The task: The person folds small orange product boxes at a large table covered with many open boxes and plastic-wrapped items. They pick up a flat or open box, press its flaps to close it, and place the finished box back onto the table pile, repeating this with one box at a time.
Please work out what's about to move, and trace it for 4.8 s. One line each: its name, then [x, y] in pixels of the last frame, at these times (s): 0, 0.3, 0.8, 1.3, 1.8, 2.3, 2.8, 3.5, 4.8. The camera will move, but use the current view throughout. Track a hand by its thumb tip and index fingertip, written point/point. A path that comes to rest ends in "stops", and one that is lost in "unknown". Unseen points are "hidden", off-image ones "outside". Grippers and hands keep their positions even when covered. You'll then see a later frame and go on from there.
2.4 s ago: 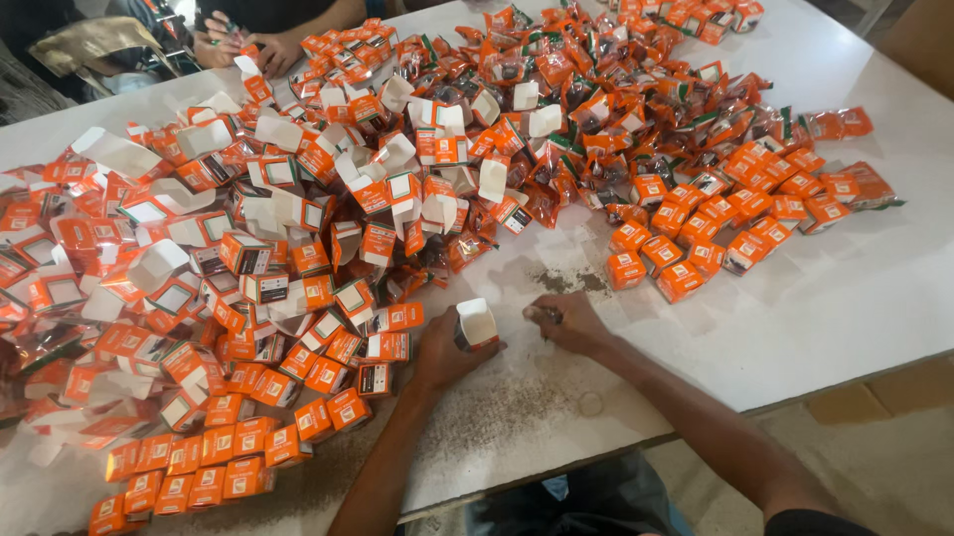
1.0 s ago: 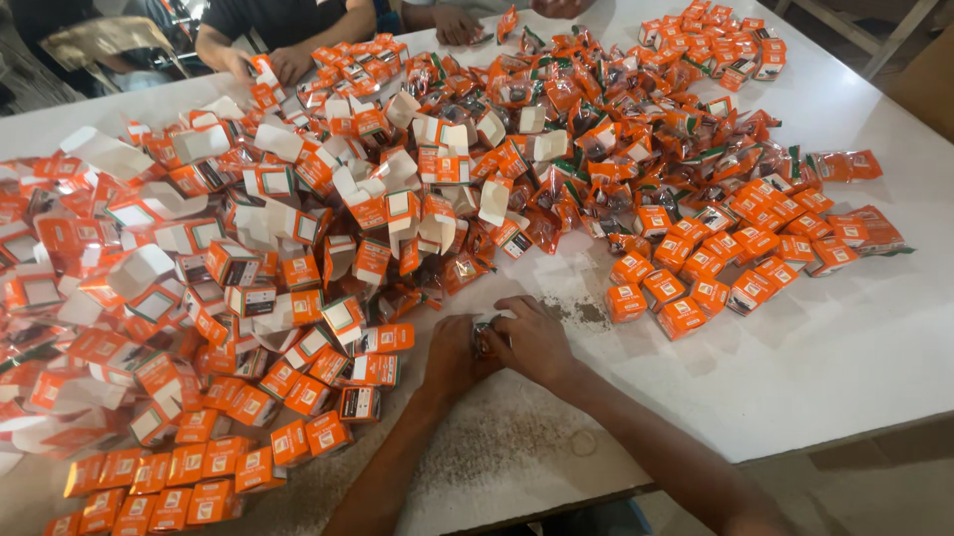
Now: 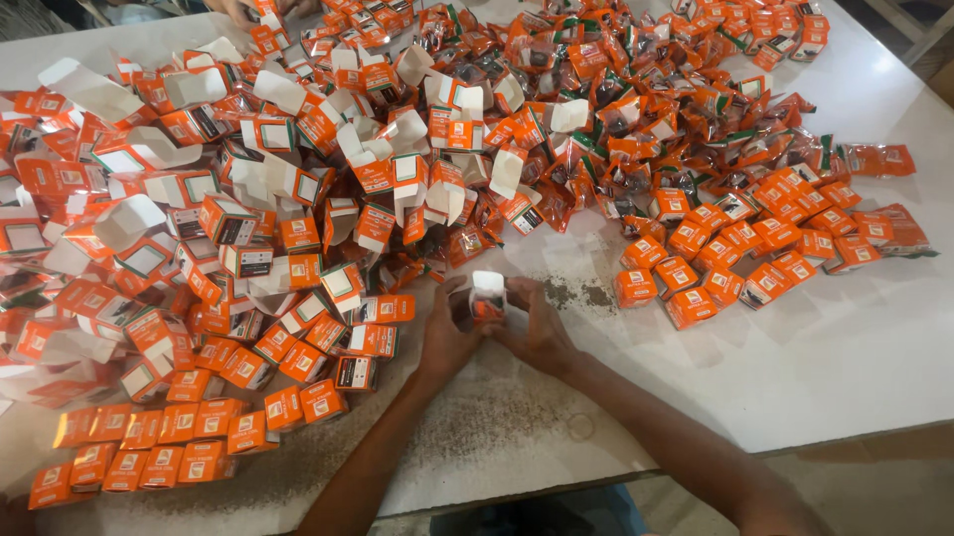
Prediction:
small orange box: [487, 299] [487, 296] [484, 310] [482, 314] [483, 311] [486, 309] [491, 309] [592, 218] [592, 218]
left hand: [494, 319]/[470, 278] [485, 322]/[483, 293] [484, 329]/[476, 319] [486, 340]/[481, 321] [488, 339]/[480, 325] [488, 335]/[482, 324] [491, 341]/[482, 333] [523, 374]/[531, 366] [499, 330]/[467, 291]
right hand: [487, 330]/[506, 283] [490, 336]/[488, 301] [499, 330]/[505, 322] [498, 331]/[496, 307] [501, 332]/[494, 321] [500, 332]/[494, 314] [504, 345]/[498, 328] [469, 230]/[492, 189] [519, 394]/[514, 359]

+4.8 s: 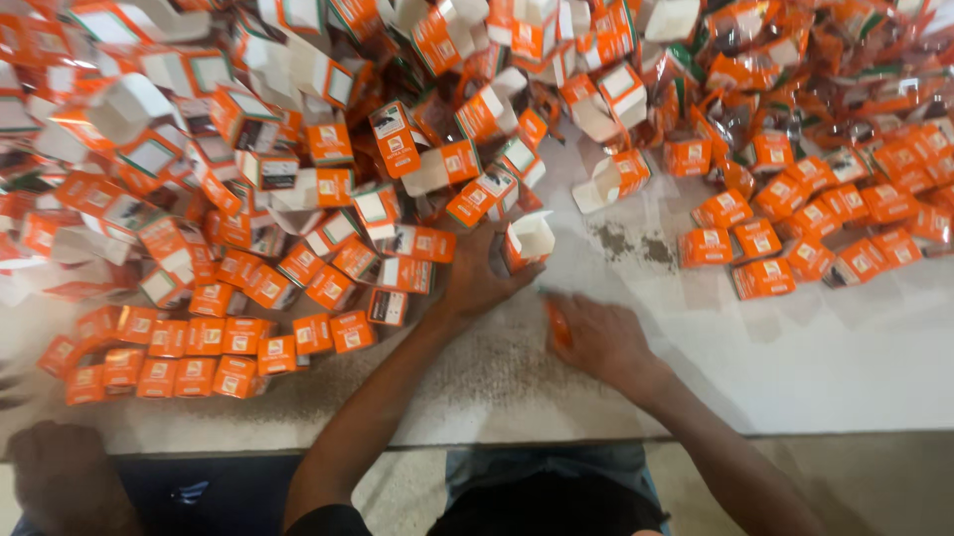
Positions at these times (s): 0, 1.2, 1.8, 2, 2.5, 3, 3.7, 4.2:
small orange box: [528, 243] [547, 273] [546, 260] [539, 249] [537, 265] [537, 254] [527, 226] [526, 229]
plastic-wrapped item: [559, 323] [548, 269] [546, 256] [540, 252] [532, 271] hidden hidden hidden
left hand: [540, 268]/[510, 221] [551, 315]/[542, 259] [550, 301]/[539, 254] [546, 290]/[534, 248] [543, 301]/[530, 239] [541, 288]/[522, 242] [524, 263]/[520, 227] [520, 253]/[517, 236]
right hand: [552, 336]/[551, 300] [542, 329]/[550, 270] [549, 291]/[555, 260] [545, 281]/[548, 252] [538, 279]/[544, 272] [518, 307]/[528, 265] [530, 267]/[527, 233] [530, 268]/[527, 232]

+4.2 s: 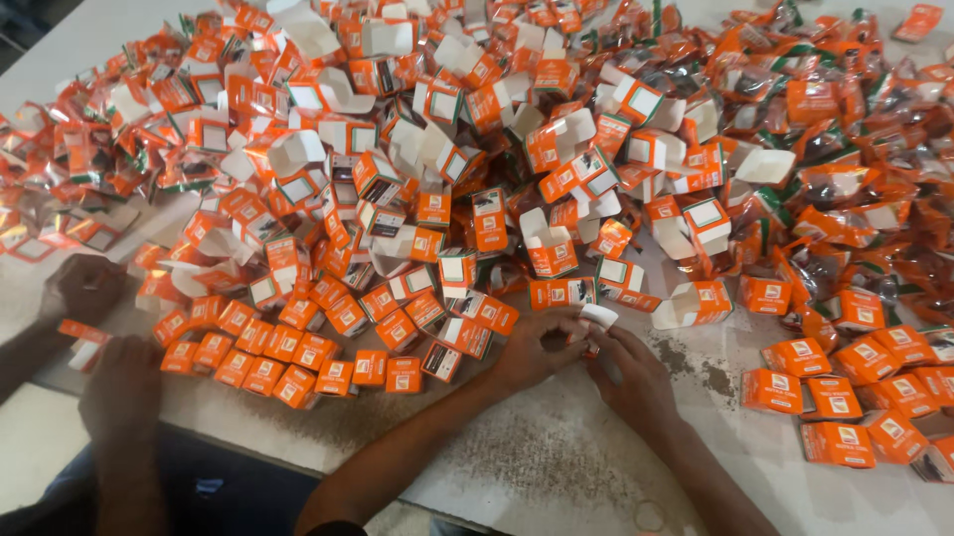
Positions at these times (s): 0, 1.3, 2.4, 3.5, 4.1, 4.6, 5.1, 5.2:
small orange box: [595, 326] [592, 322] [587, 344] [607, 344] [767, 330] stops
small orange box: [622, 278] [622, 278] [622, 278] [622, 278] [621, 289] [586, 369] [604, 391] [606, 384]
plastic-wrapped item: hidden hidden hidden hidden hidden hidden [846, 284] [872, 286]
left hand: [584, 348]/[584, 330] [576, 356]/[581, 333] [577, 367]/[572, 348] [577, 369]/[590, 346] [586, 388]/[591, 360] [591, 399]/[591, 347] [581, 420]/[614, 360] [589, 413]/[614, 355]
right hand: [590, 365]/[595, 329] [586, 357]/[590, 334] [589, 361]/[590, 341] [599, 369]/[602, 349] [636, 340]/[648, 324] [638, 370]/[634, 354] [857, 297]/[872, 288] [908, 310]/[906, 309]

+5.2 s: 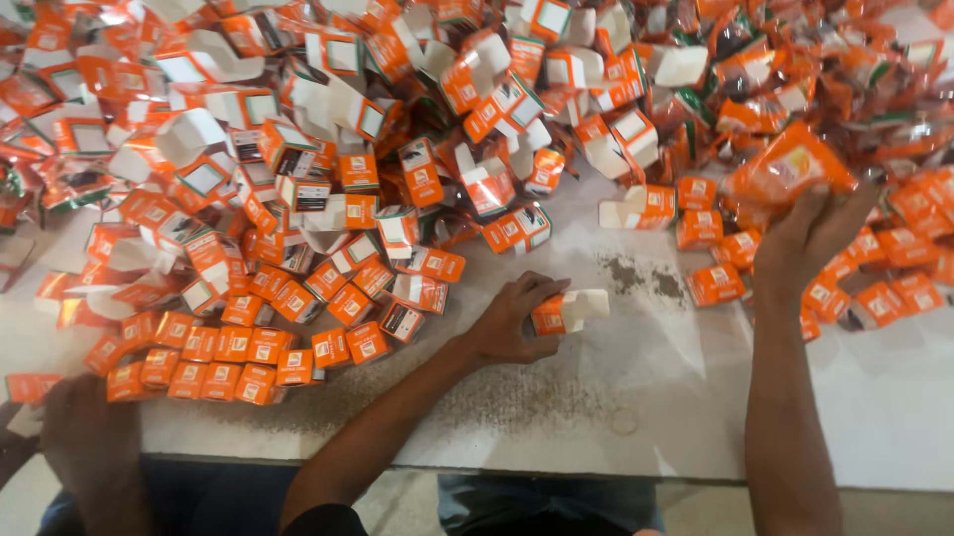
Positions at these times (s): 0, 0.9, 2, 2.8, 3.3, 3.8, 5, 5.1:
small orange box: [562, 313] [545, 290] [552, 279] [549, 287] [546, 263] [545, 267] [545, 275] [544, 276]
plastic-wrapped item: [787, 168] [550, 286] [560, 273] [557, 286] hidden hidden hidden hidden
left hand: [553, 345]/[567, 285] [560, 318]/[554, 270] [572, 320]/[556, 263] [564, 313]/[547, 262] [537, 300]/[531, 269] [534, 309]/[531, 280] [539, 310]/[541, 293] [535, 309]/[540, 291]
right hand: [819, 184]/[818, 184] [566, 317]/[548, 287] [574, 279]/[569, 265] [548, 316]/[563, 266] [551, 305]/[551, 267] [549, 306]/[542, 278] [558, 309]/[551, 287] [556, 308]/[554, 291]

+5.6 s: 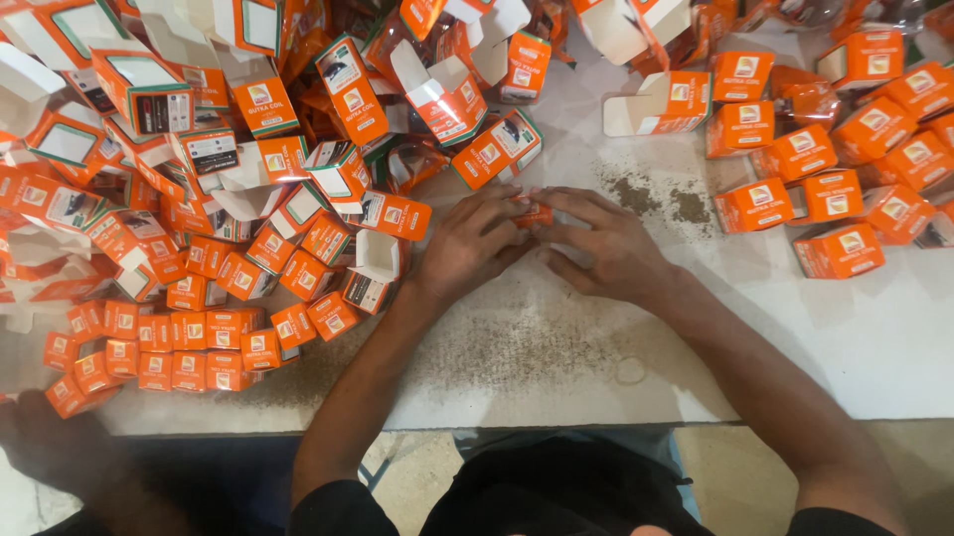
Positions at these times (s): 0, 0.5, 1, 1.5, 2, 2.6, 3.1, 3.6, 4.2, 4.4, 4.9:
small orange box: [534, 216] [690, 156] [707, 273] [707, 273] [707, 273] [707, 273] [707, 273] [707, 273] hidden hidden hidden
small orange box: hidden hidden [546, 186] [549, 216] [560, 222] [569, 257] [579, 275] [606, 256] [666, 304] [739, 246] [697, 291]
plastic-wrapped item: hidden hidden hidden hidden outside outside outside outside [736, 230] [818, 172] outside
left hand: [531, 244]/[517, 235] [488, 166]/[482, 128] [538, 221]/[512, 161] [562, 245]/[546, 186] [574, 256]/[553, 190] [575, 290]/[569, 234] [586, 305]/[580, 249] [608, 289]/[604, 221] [658, 327]/[681, 274] [726, 270]/[760, 200] [704, 325]/[696, 269]
right hand: [551, 251]/[539, 229] [633, 168]/[640, 123] [532, 214]/[555, 152] outside outside outside outside [759, 2]/outside [758, 238]/[776, 231] [831, 170]/[851, 146] outside

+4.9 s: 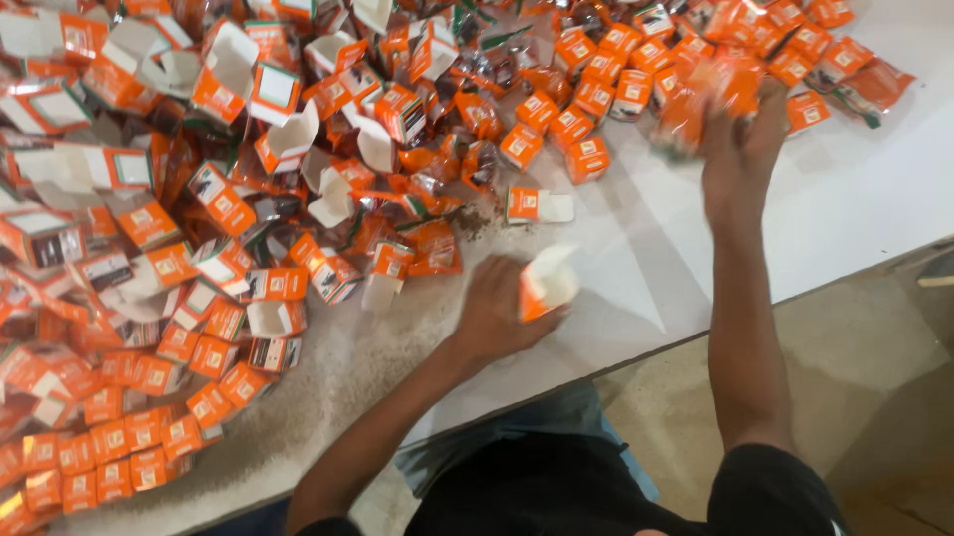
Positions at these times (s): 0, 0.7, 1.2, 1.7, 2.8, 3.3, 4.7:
small orange box: [546, 286] [476, 317] [479, 309] [473, 307] [458, 319] [498, 289] [542, 214]
small orange box: [388, 271] [388, 271] [388, 271] [388, 271] [388, 271] [388, 271] [458, 311]
plastic-wrapped item: [708, 101] [474, 331] [484, 313] [481, 314] hidden hidden hidden
plastic-wrapped item: [432, 250] [432, 250] [432, 250] [432, 250] [432, 250] [432, 250] [502, 341]
left hand: [562, 312]/[538, 269] [495, 334]/[478, 295] [504, 337]/[484, 291] [491, 336]/[454, 288] [466, 343]/[464, 328] [448, 338]/[444, 309] [467, 334]/[449, 292]
right hand: [715, 99]/[729, 84] [507, 348]/[479, 334] [497, 315]/[482, 300] [482, 356]/[486, 301] [475, 329]/[468, 318] [506, 310]/[504, 293] [509, 327]/[513, 307]

